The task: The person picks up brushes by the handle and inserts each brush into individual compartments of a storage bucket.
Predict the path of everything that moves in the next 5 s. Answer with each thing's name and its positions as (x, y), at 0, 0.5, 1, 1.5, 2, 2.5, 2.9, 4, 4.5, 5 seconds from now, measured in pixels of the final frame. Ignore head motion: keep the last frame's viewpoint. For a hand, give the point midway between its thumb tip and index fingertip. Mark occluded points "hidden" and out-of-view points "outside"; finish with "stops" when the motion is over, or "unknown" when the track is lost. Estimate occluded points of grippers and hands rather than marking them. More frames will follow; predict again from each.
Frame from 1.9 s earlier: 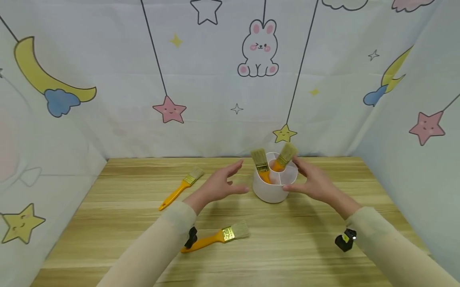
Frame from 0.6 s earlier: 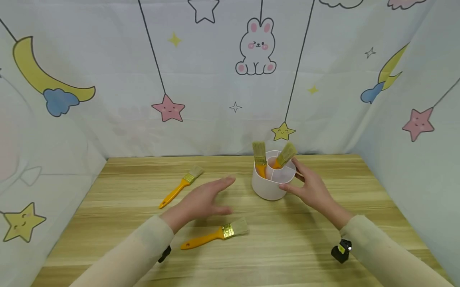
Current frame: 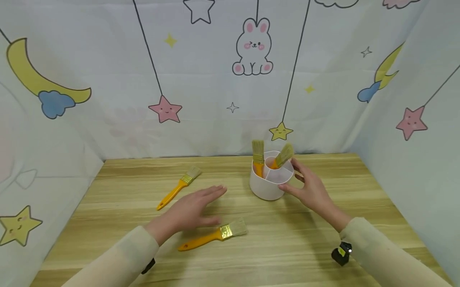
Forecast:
orange-handled paintbrush: (216, 234) (216, 234) (216, 234) (216, 234) (215, 234) (216, 234) (216, 235) (215, 234) (218, 219) (224, 200)
left hand: (220, 204) (216, 211) (216, 217) (217, 224) (214, 229) (214, 232) (214, 232) (211, 229) (214, 218) (220, 201)

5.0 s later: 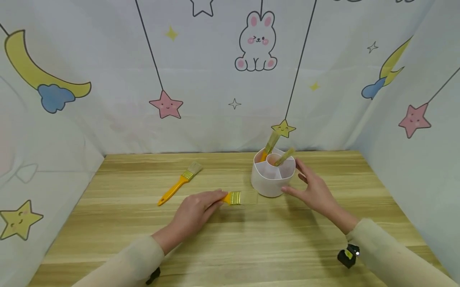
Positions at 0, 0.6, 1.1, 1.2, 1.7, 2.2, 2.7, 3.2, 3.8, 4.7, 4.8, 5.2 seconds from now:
orange-handled paintbrush: (226, 198) (230, 179) (234, 174) (235, 172) (250, 158) (259, 145) (265, 139) (265, 145) (266, 150) (267, 153) stops
left hand: (221, 198) (226, 180) (230, 175) (232, 173) (246, 160) (255, 146) (261, 140) (262, 146) (264, 151) (265, 155) stops
right hand: (284, 171) (281, 164) stops

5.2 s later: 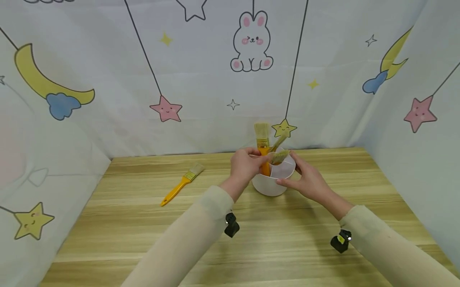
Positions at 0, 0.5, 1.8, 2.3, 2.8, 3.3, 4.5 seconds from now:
orange-handled paintbrush: (264, 153) (262, 154) (259, 161) (260, 161) (259, 156) stops
left hand: (263, 156) (258, 154) (254, 156) (250, 159) (242, 164) (233, 169) (183, 176)

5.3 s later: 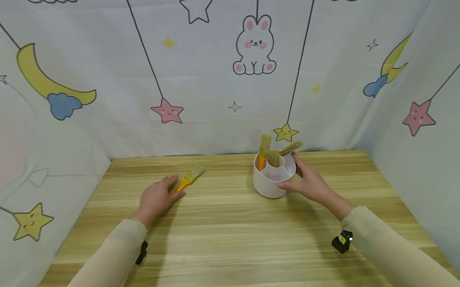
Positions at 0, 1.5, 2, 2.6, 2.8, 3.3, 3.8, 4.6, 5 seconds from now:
orange-handled paintbrush: (183, 184) (186, 186) (187, 185) (196, 178) (200, 174) (215, 167) (235, 162) (247, 156) (252, 153)
left hand: (179, 183) (183, 186) (184, 185) (191, 178) (196, 175) (212, 169) (231, 166) (245, 156) (249, 154)

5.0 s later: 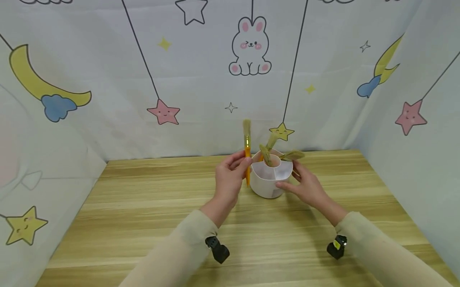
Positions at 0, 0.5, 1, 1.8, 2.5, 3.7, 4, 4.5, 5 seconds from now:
orange-handled paintbrush: (248, 153) (251, 149) (255, 145) (258, 146) (257, 153) (259, 155) stops
left hand: (245, 154) (249, 149) (252, 146) (255, 145) (255, 154) (257, 160) stops

